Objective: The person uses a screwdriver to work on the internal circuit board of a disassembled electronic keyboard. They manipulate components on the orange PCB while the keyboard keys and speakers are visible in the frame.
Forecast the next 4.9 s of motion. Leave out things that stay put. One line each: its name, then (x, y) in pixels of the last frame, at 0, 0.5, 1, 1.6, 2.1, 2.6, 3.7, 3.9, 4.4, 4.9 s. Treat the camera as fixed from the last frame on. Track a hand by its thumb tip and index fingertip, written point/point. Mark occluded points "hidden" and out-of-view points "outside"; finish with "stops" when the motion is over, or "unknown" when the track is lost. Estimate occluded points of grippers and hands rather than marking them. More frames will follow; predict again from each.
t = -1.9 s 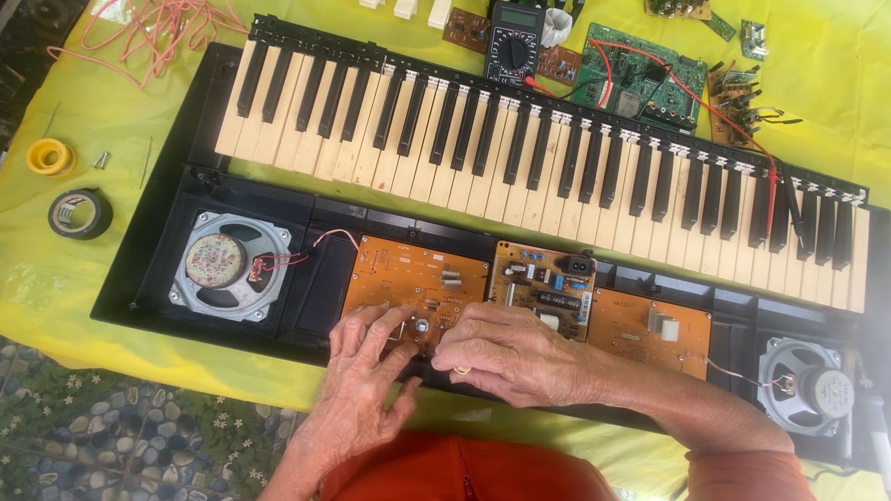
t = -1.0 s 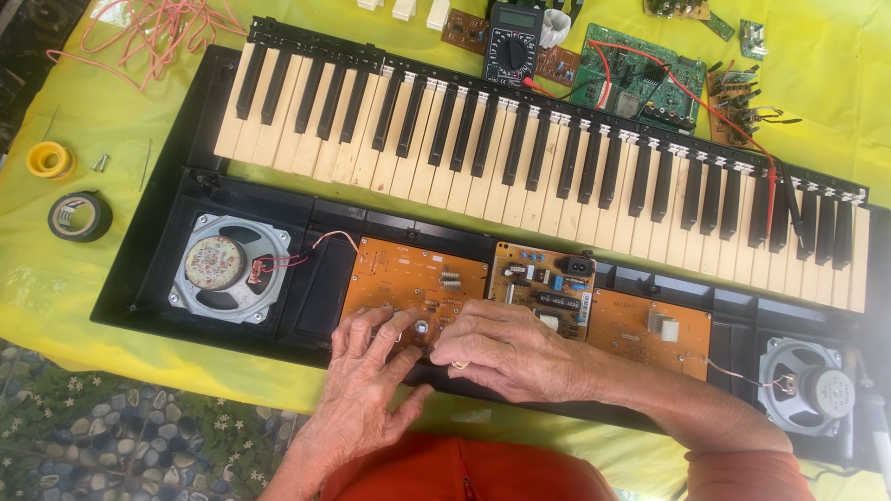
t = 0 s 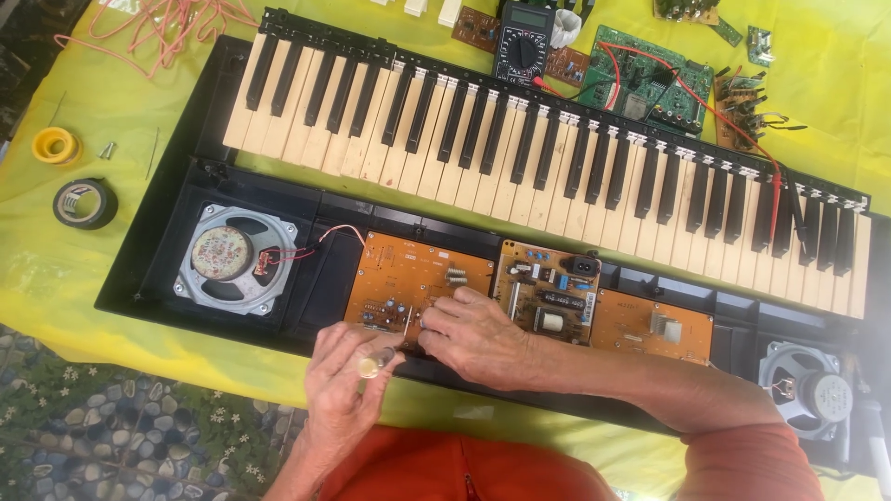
clear-handled screwdriver with gold cap: (377, 362) (454, 349) (465, 356) (471, 366) (485, 378) (486, 378) (476, 388) stops
left hand: (402, 354)/(396, 345) (439, 347)/(439, 340) (440, 378)/(427, 344) (438, 376)/(426, 345) (428, 374)/(423, 346) (420, 373)/(422, 340) (415, 372)/(422, 344) stops
right hand: (423, 336)/(434, 340) (436, 369)/(444, 346) (450, 364)/(448, 347) (453, 371)/(450, 357) (480, 378)/(463, 375) (483, 383)/(468, 376) (477, 386)/(464, 384) stops

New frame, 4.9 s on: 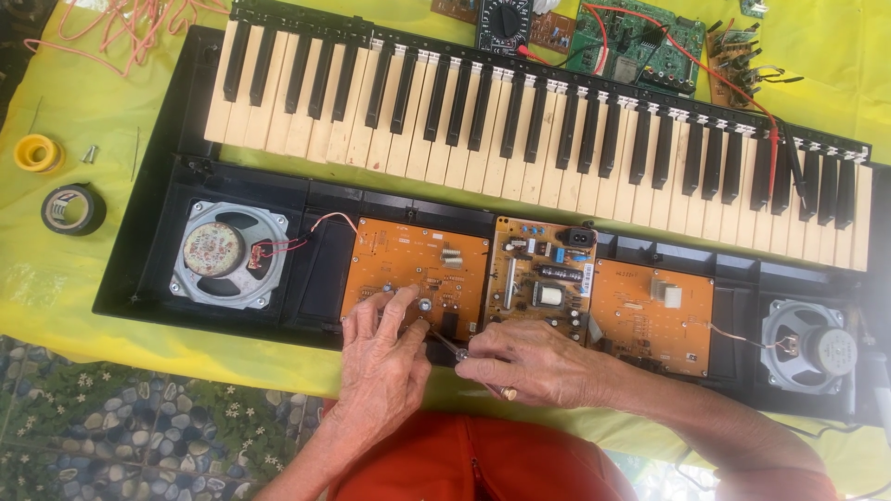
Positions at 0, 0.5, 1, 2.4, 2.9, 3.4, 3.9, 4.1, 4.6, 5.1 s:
clear-handled screwdriver with gold cap: (475, 366) (476, 367) (478, 368) (483, 367) (478, 356) (479, 358) (410, 330) (424, 334) (492, 319) (483, 329)
left hand: (411, 354)/(420, 326) (410, 354)/(420, 328) (408, 354)/(420, 330) (401, 357)/(415, 332) (401, 357)/(413, 335) (398, 359)/(420, 326) (410, 333)/(407, 309) (425, 343)/(422, 322) (423, 353)/(433, 328) (422, 354)/(426, 328)
right hand: (480, 364)/(462, 367) (482, 369)/(463, 368) (486, 368)/(464, 369) (474, 369)/(464, 362) (471, 363)/(461, 350) (470, 361)/(463, 352) (455, 334)/(444, 316) (454, 334)/(441, 313) (468, 342)/(469, 322) (461, 349)/(461, 330)

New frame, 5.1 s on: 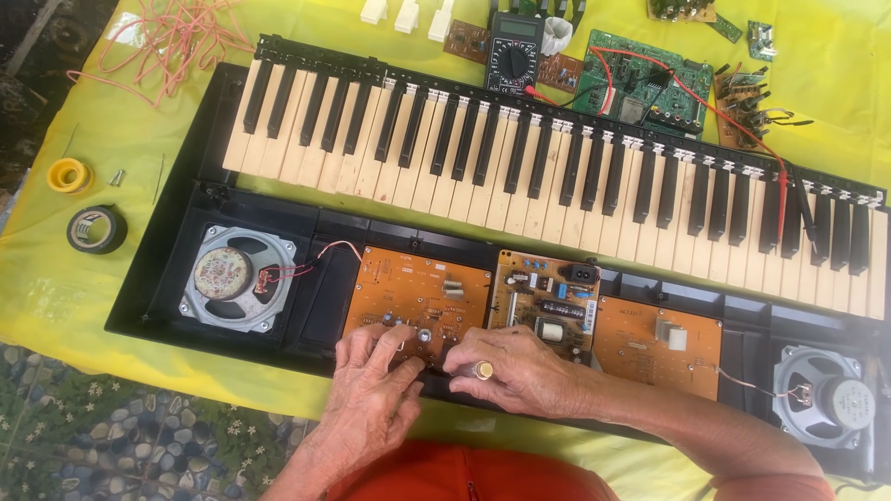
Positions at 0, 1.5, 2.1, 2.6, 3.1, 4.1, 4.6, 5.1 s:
clear-handled screwdriver with gold cap: (472, 369) (468, 402) (466, 409) (463, 411) (466, 413) (465, 408) (466, 410) (458, 404)
right hand: (449, 388)/(450, 369) (454, 411)/(450, 400) (455, 413)/(450, 407) (458, 413)/(451, 409) (465, 424)/(453, 412) (452, 410)/(451, 403) (464, 414)/(453, 413) (450, 405)/(447, 407)

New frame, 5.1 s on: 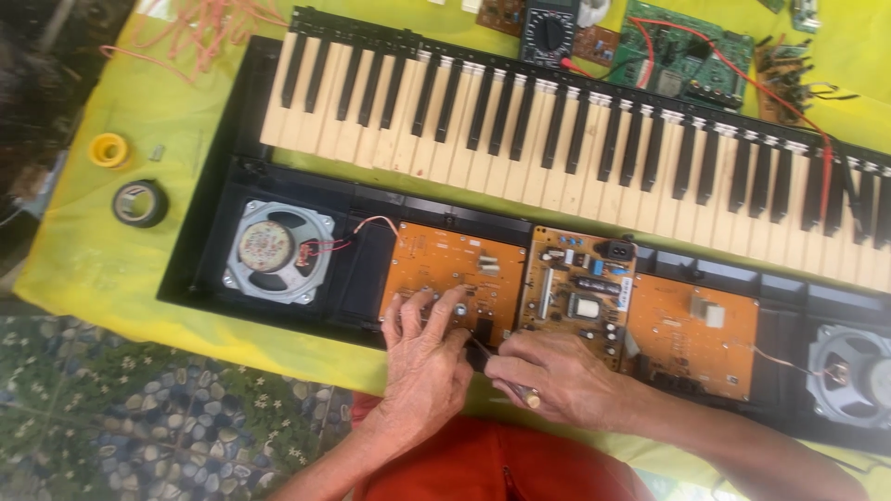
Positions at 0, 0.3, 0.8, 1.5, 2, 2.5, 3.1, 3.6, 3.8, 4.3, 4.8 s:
clear-handled screwdriver with gold cap: (504, 372) (508, 375) (513, 379) (519, 369) (525, 356) (516, 354) (522, 352) (515, 356) (516, 356) (519, 357) (514, 362)
left hand: (454, 358)/(460, 341) (453, 357)/(458, 346) (451, 359)/(463, 336) (446, 352)/(459, 333) (445, 346)/(444, 333) (448, 351)/(449, 332) (441, 345)/(451, 332) (430, 349)/(448, 335) (430, 354)/(446, 338) (433, 347)/(447, 332) (443, 350)/(444, 339)
right hand: (495, 372)/(493, 374) (503, 379)/(492, 377) (518, 373)/(504, 377) (521, 361)/(508, 367) (509, 368)/(505, 350) (499, 366)/(496, 348) (504, 361)/(500, 346) (499, 368)/(496, 351) stops

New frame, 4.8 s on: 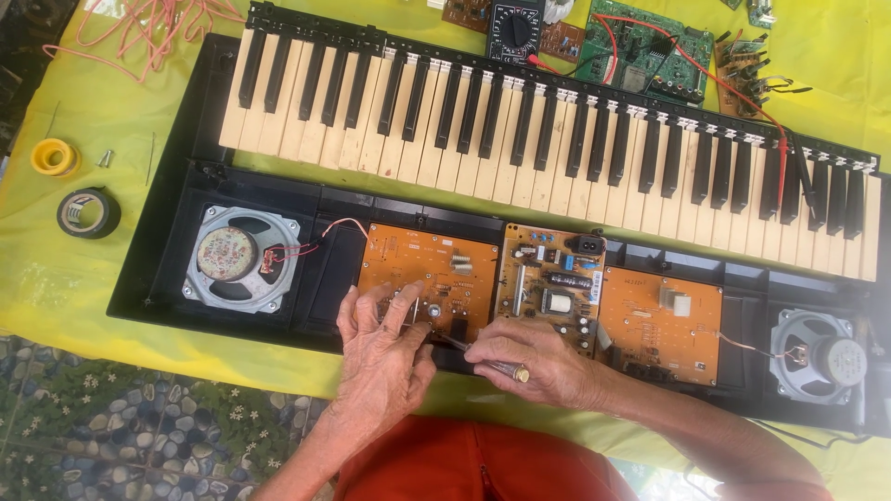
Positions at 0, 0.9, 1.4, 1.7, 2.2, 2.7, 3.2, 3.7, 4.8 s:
clear-handled screwdriver with gold cap: (487, 360) (484, 358) (482, 358) (484, 355) (490, 353) (451, 329) (359, 337) (306, 338) (314, 312)
left hand: (417, 352)/(418, 340) (404, 352)/(419, 334) (406, 353)/(418, 334) (405, 350)/(421, 329) (408, 349)/(427, 325) (417, 331)/(417, 312) (356, 353)/(366, 325) (325, 351)/(342, 329) (341, 343)/(359, 337)
right hand: (472, 370)/(470, 354) (469, 367)/(466, 353) (468, 366)/(465, 352) (469, 365)/(467, 350) (475, 360)/(474, 347) (449, 370)/(439, 295) (429, 315)/(448, 326) (409, 335)/(434, 331) (407, 334)/(438, 333)

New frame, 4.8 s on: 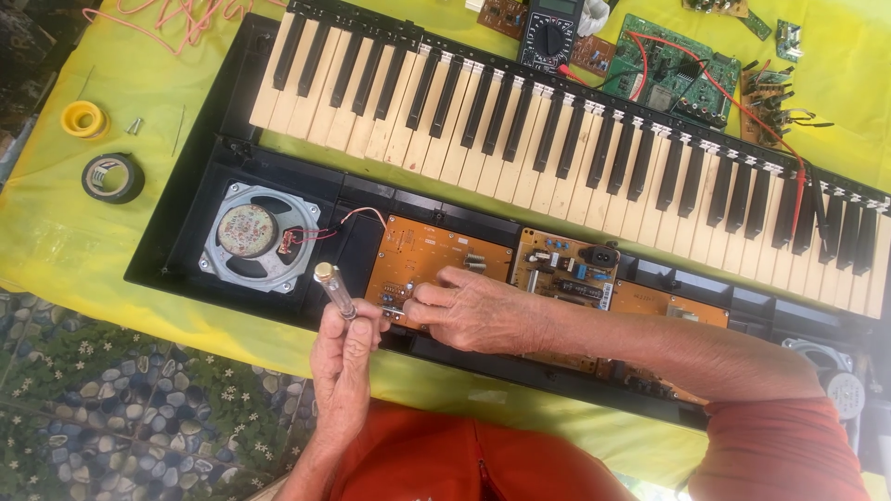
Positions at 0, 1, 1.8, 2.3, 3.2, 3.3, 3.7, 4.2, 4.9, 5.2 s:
clear-handled screwdriver with gold cap: (338, 292) (354, 289) (370, 293) (374, 294) (378, 315) (368, 315) (356, 317) (385, 346) (392, 344) (397, 342)
left hand: (363, 325)/(379, 321) (371, 320)/(389, 315) (386, 321)/(400, 316) (394, 318)/(406, 314) (442, 323)/(450, 322) (445, 327)/(446, 324) (443, 326)/(446, 319) (443, 330)/(445, 341) (445, 338)/(450, 342) (454, 339)/(459, 338)
right hand: (424, 325)/(454, 326) (423, 318)/(442, 322) (429, 320)/(445, 324) (425, 319)/(447, 321) (442, 308)/(444, 311) (440, 314)/(442, 315) (447, 315)/(448, 315) (452, 340)/(455, 322) (459, 332)/(462, 332) (475, 323)/(483, 337)

